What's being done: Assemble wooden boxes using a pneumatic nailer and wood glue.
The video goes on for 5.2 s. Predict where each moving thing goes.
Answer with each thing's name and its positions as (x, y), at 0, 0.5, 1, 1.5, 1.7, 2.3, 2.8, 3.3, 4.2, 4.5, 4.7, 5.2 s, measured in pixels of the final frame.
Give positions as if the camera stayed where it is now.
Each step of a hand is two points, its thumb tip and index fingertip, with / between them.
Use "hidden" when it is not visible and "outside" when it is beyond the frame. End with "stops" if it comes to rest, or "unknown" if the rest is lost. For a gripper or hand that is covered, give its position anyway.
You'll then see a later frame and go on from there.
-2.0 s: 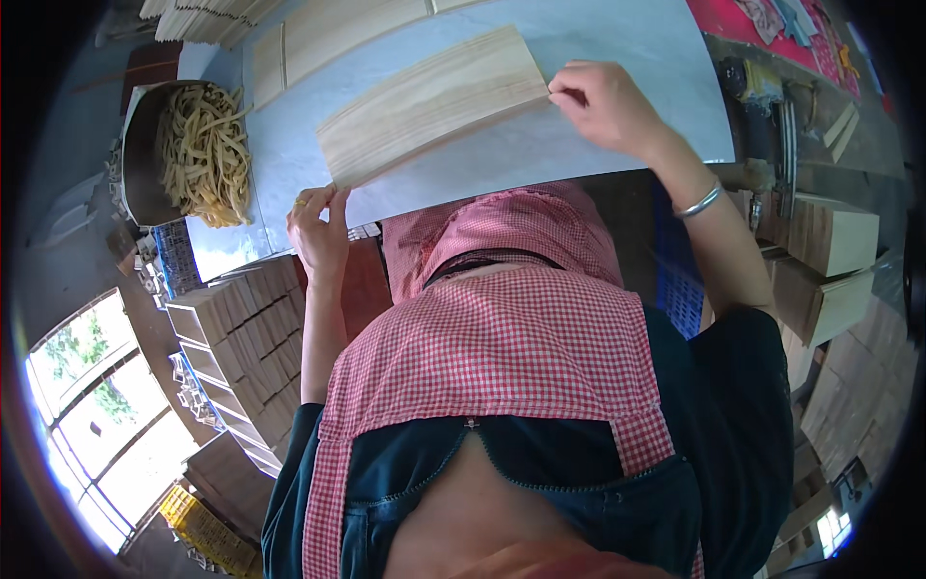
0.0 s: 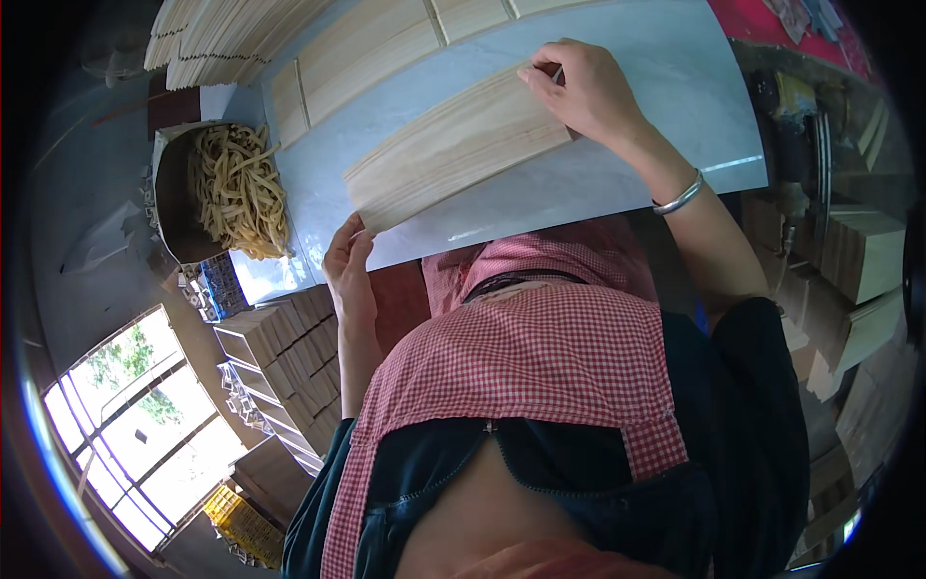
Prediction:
yellow pneumatic nailer: (790, 98) (790, 98) (790, 98) (790, 98) (790, 98) (790, 98) (790, 98) (790, 98) (804, 88) (712, 124) (664, 141) (652, 138)
left hand: (369, 231)/(363, 221) (371, 230)/(361, 218) (486, 171)/(462, 126) (528, 152)/(502, 113) (529, 154)/(500, 121) (527, 149)/(494, 130) (535, 139)/(502, 124) (536, 134)/(510, 115) (559, 129)/(523, 96) (560, 125)/(530, 89) (561, 130)/(532, 92) (559, 136)/(532, 103)
right hand: (531, 75)/(539, 76) (529, 72)/(544, 77) (578, 133)/(574, 121) (574, 143)/(581, 143) (580, 142)/(581, 146) (576, 139)/(587, 145) (555, 112)/(550, 99) (551, 106)/(552, 97) (792, 121)/(806, 129) (702, 161)/(721, 181) (652, 181)/(677, 198) (638, 182)/(662, 199)

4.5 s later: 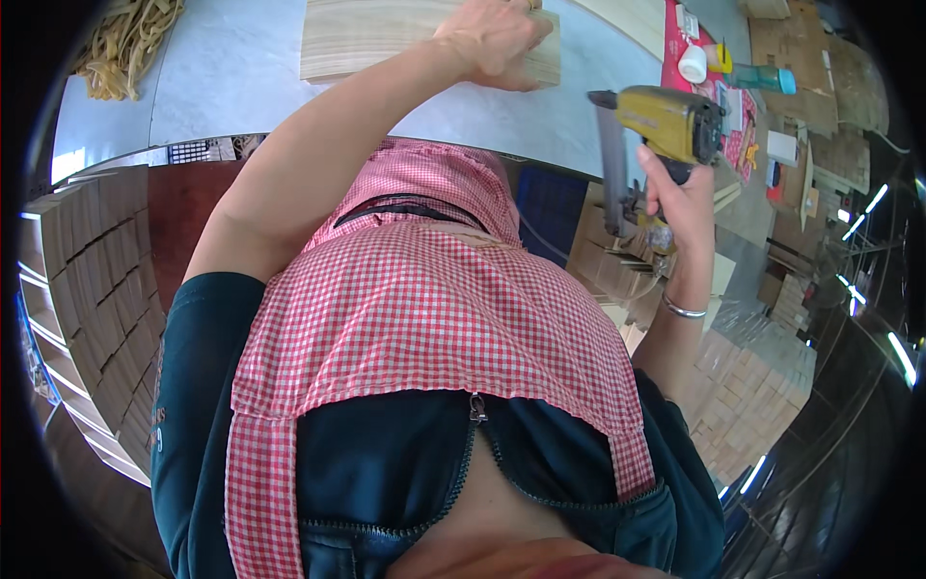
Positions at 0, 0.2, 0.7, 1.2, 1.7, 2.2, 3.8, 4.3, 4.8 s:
wooden box with bottom panel: (430, 36) (431, 41) (432, 42) (431, 39) (433, 41) (430, 45) (459, 32) (457, 32) (424, 29)
yellow pneumatic nailer: (666, 133) (648, 124) (642, 118) (645, 83) (649, 67) (642, 27) (618, 77) (615, 78) (492, 68)
left hand: (536, 75)/(527, 38) (537, 79)/(528, 41) (538, 82)/(524, 47) (549, 68)/(533, 31) (543, 79)/(543, 29) (527, 76)/(527, 31) (410, 66)/(401, 24) (394, 75)/(396, 12) (387, 78)/outside
right hand: (647, 150)/(649, 169) (625, 144)/(630, 164) (616, 140)/(618, 160) (620, 104)/(622, 125) (633, 86)/(636, 109) (625, 46)/(636, 73) (599, 106)/(606, 122) (583, 111)/(591, 125) (476, 117)/(495, 121)

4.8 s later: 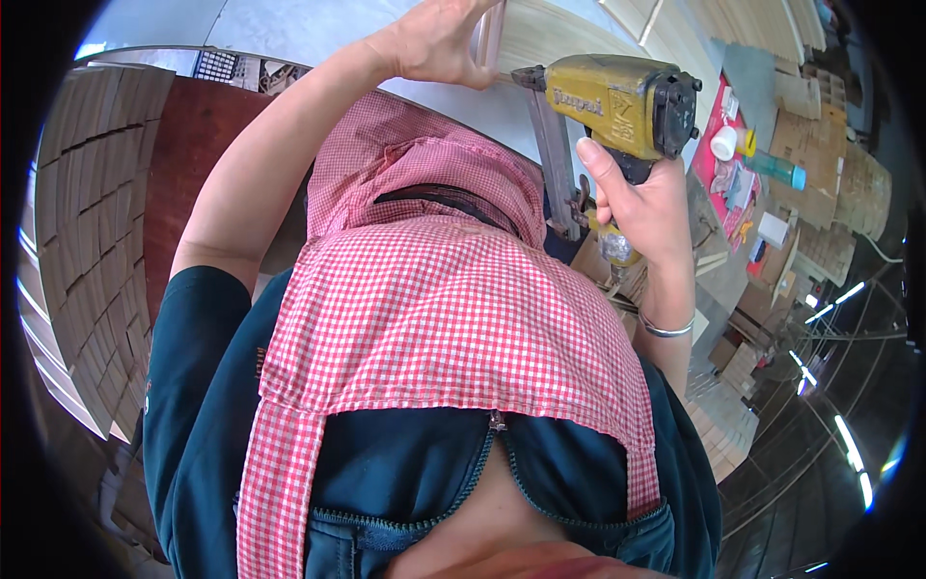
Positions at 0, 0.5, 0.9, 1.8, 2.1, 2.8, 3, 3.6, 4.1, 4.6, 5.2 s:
wooden box with bottom panel: (543, 43) (539, 40) (533, 34) (545, 46) (545, 46) (545, 46) (579, 55) (593, 70) (593, 72) (591, 73) outside
yellow pneumatic nailer: (615, 116) (622, 108) (622, 67) (623, 46) (643, 13) (659, 18) (704, 56) (698, 72) (695, 76) (695, 83) (692, 207)
left hand: (484, 73)/outside (499, 73)/outside (502, 75)/outside (449, 56)/outside (437, 51)/outside (456, 44)/outside (526, 59)/(528, 1) (578, 90)/(596, 49) (579, 90)/(593, 54) (570, 94)/(587, 54) outside
right hand: (585, 150)/(589, 157) (587, 133)/(593, 143) (587, 95)/(595, 107) (596, 80)/(604, 86) (616, 43)/(622, 55) (641, 39)/(645, 57) (685, 70)/(684, 89) (685, 87)/(682, 104) (682, 88)/(676, 104) (682, 96)/(678, 116) (679, 223)/(700, 220)

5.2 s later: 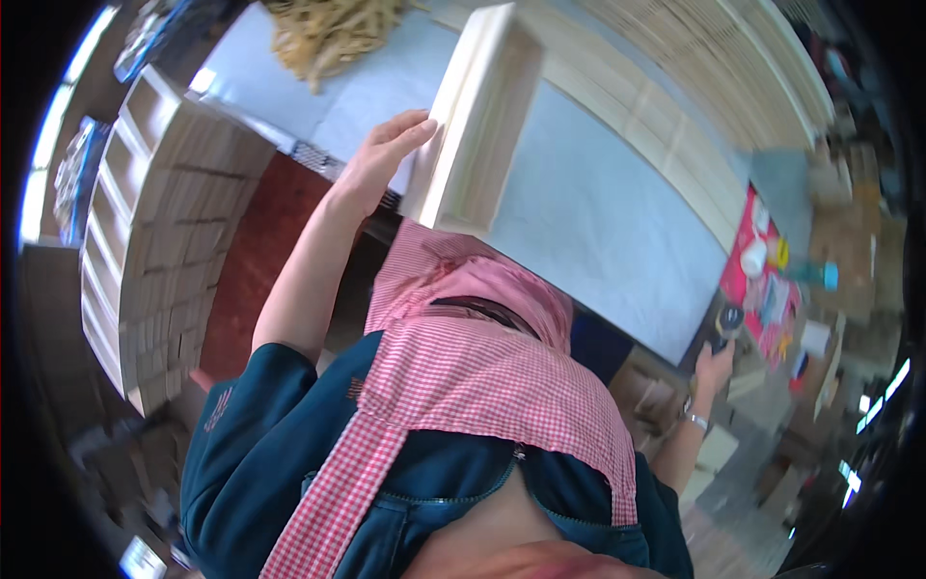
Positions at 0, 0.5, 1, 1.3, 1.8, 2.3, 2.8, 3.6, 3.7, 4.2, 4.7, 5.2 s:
wooden box with bottom panel: (475, 122) (407, 115) (93, 341) (115, 408) (119, 380) hidden hidden hidden hidden hidden hidden hidden
grooved foldable wooden box frame: (579, 80) (579, 80) (579, 80) (579, 80) (579, 80) (579, 80) (587, 103) (635, 140) (627, 157) (562, 183) (556, 186) (568, 207)
left hand: (431, 124)/(444, 125) (386, 167)/(388, 149) (93, 364)/(89, 363) (115, 426)/(117, 427) (121, 400)/(123, 400) (139, 333)/(127, 320) (271, 329)/(266, 325) (459, 70)/(463, 64) (457, 105)/(463, 96) (477, 125)/(489, 111) (500, 140)/(495, 119) (509, 151)/(512, 114)
right hand: (709, 344)/(731, 338) (714, 327)/(726, 331) (728, 263)/(741, 259) (705, 192)/(711, 193) (690, 158)/(699, 163) (616, 176)/(628, 165) (684, 217)/(690, 198) (714, 269)/(724, 251) (691, 263)/(703, 236) (557, 223)/(567, 217) (541, 212)/(560, 211) (555, 219)/(568, 217)

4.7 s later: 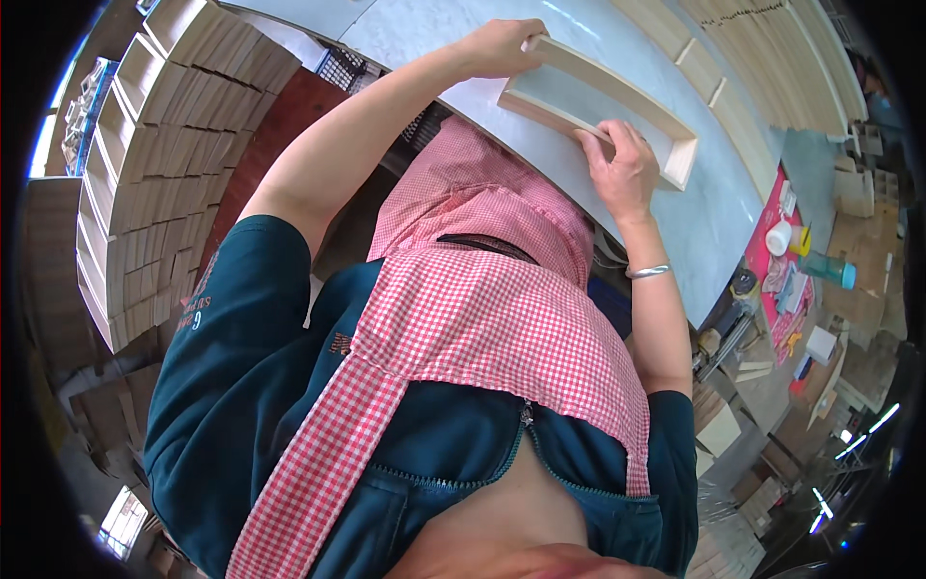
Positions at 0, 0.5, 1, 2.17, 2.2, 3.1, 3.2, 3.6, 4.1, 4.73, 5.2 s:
grooved foldable wooden box frame: (598, 113) (612, 129) (611, 125) (616, 122) (617, 120) (606, 118) (604, 124) (640, 127) (642, 140) stops
tan rubber band: hidden hidden hidden hidden hidden hidden hidden hidden hidden outside (663, 177)
left hand: (543, 61)/(539, 43) (553, 69)/(558, 39) (547, 64)/(565, 49) (486, 113)/(528, 44) (486, 112)/(528, 42) (483, 106)/(520, 41) (485, 110)/(515, 44) (539, 121)/(573, 59) (505, 70)/(541, 21) outside (677, 171)/(676, 162)
right hand: (580, 136)/(600, 137) (593, 146)/(608, 145) (598, 162)/(610, 160) (660, 192)/(707, 155) (660, 191)/(706, 151) (652, 203)/(686, 148) (651, 211)/(687, 154) (677, 237)/(714, 185) (677, 243)/(715, 195) (696, 244)/(729, 212) (647, 190)/(673, 166)

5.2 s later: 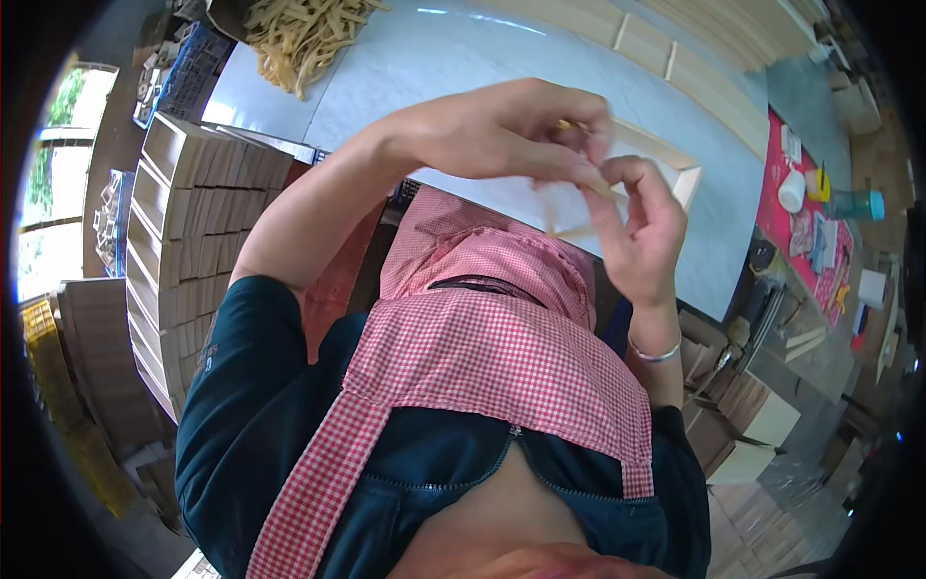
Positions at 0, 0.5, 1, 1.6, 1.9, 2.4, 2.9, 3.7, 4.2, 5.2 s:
grooved foldable wooden box frame: (637, 156) (637, 156) (637, 156) (609, 152) (609, 168) (619, 176) (587, 158) (613, 158) (614, 155) (600, 147)
tan rubber band: (582, 191) (592, 96) (594, 143) (568, 195) (575, 189) (606, 146) (567, 178) (566, 178) (578, 169) (569, 165)
left hand: (585, 183)/(586, 171) (460, 143)/(453, 95) (467, 168)/(486, 110) (476, 160)/(480, 136) (474, 141)/(495, 122) (483, 105)/(490, 106) (470, 115)/(471, 76) (469, 146)/(493, 72) (560, 173)/(572, 111) (559, 79)/(539, 34)
right hand: (575, 208)/(594, 174) (694, 214)/(722, 217) (674, 240)/(699, 209) (662, 232)/(677, 253) (681, 217)/(683, 217) (714, 188)/(711, 188) (687, 176)/(688, 173) (649, 224)/(677, 155) (646, 215)/(681, 149) (636, 218)/(678, 157)

